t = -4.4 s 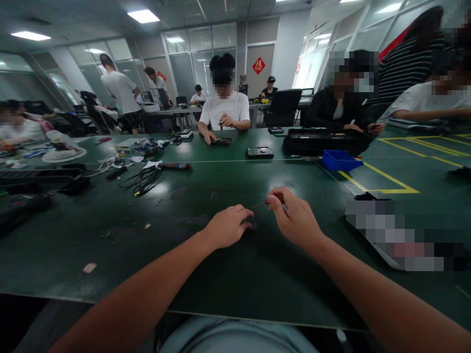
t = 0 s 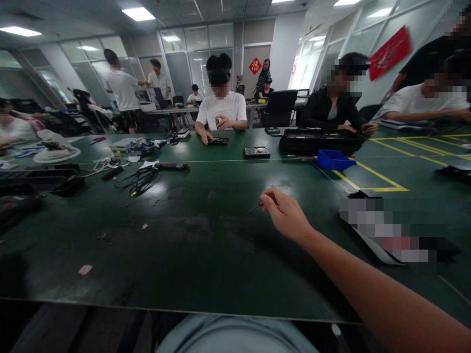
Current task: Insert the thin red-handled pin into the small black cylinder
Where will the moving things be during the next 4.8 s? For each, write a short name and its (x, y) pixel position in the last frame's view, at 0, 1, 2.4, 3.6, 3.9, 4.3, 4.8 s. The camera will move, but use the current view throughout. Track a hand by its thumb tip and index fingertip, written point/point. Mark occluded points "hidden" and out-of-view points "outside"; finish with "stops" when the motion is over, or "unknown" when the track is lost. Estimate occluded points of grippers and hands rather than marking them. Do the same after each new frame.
small black cylinder: hidden (35, 214) (230, 211) (235, 208) stops

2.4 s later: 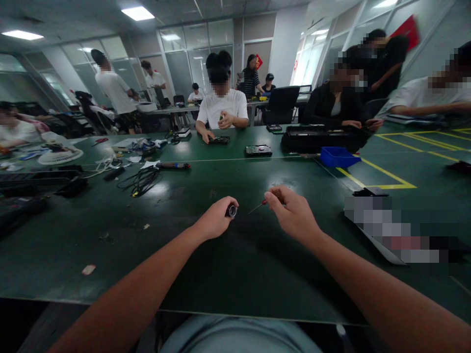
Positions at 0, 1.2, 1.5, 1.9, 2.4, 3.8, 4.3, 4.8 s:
left hand: (231, 216)/(238, 207) (241, 215)/(244, 201) stops
right hand: (266, 194)/(265, 200) (264, 198)/(262, 198) (265, 198)/(260, 200) (266, 199)/(259, 198) (267, 196)/(259, 195) (271, 192)/(266, 195) (262, 204)/(260, 205) (265, 200)/(262, 200)

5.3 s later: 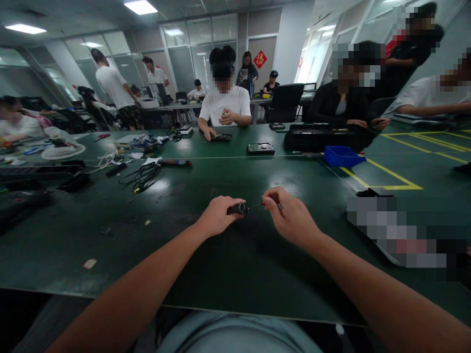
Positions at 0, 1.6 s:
left hand: (241, 216)/(246, 202) (242, 203)/(243, 203)

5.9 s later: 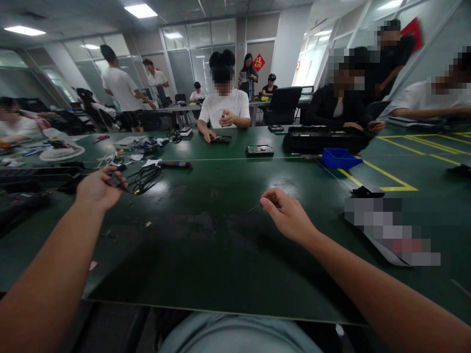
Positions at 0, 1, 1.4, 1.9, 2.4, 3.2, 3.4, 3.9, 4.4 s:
small black cylinder: (115, 180) (245, 217) (241, 207) stops
left hand: (114, 178)/(113, 171) (241, 222)/(252, 216) (243, 214)/(248, 200) stops
right hand: (261, 200)/(261, 202) (265, 198)/(264, 203) (270, 195)/(267, 194) (272, 193)/(269, 193) (266, 195)/(276, 209) (268, 196)/(263, 200) (267, 200)/(261, 195) (269, 194)/(268, 193) (277, 185)/(274, 191)

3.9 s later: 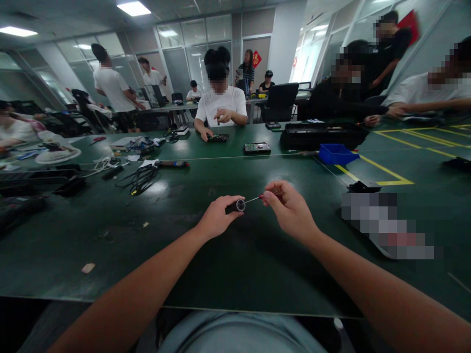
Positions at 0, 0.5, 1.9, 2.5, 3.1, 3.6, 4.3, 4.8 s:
right hand: (265, 192)/(264, 191) (273, 182)/(270, 189) (263, 194)/(260, 201) (265, 193)/(259, 195) (265, 194)/(264, 191) (267, 192)/(266, 190) (275, 182)/(272, 187) (270, 189)/(266, 191)

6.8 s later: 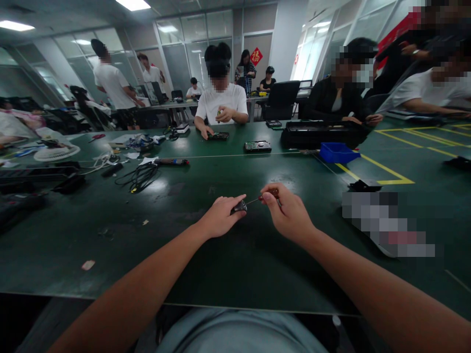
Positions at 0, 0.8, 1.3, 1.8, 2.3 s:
small black cylinder: (238, 207) (238, 208) (238, 206) (239, 207) (233, 195)
left hand: (246, 212)/(247, 195) (245, 215)/(246, 205) (244, 212)/(247, 201) (243, 212)/(246, 201) (237, 198)/(238, 190)

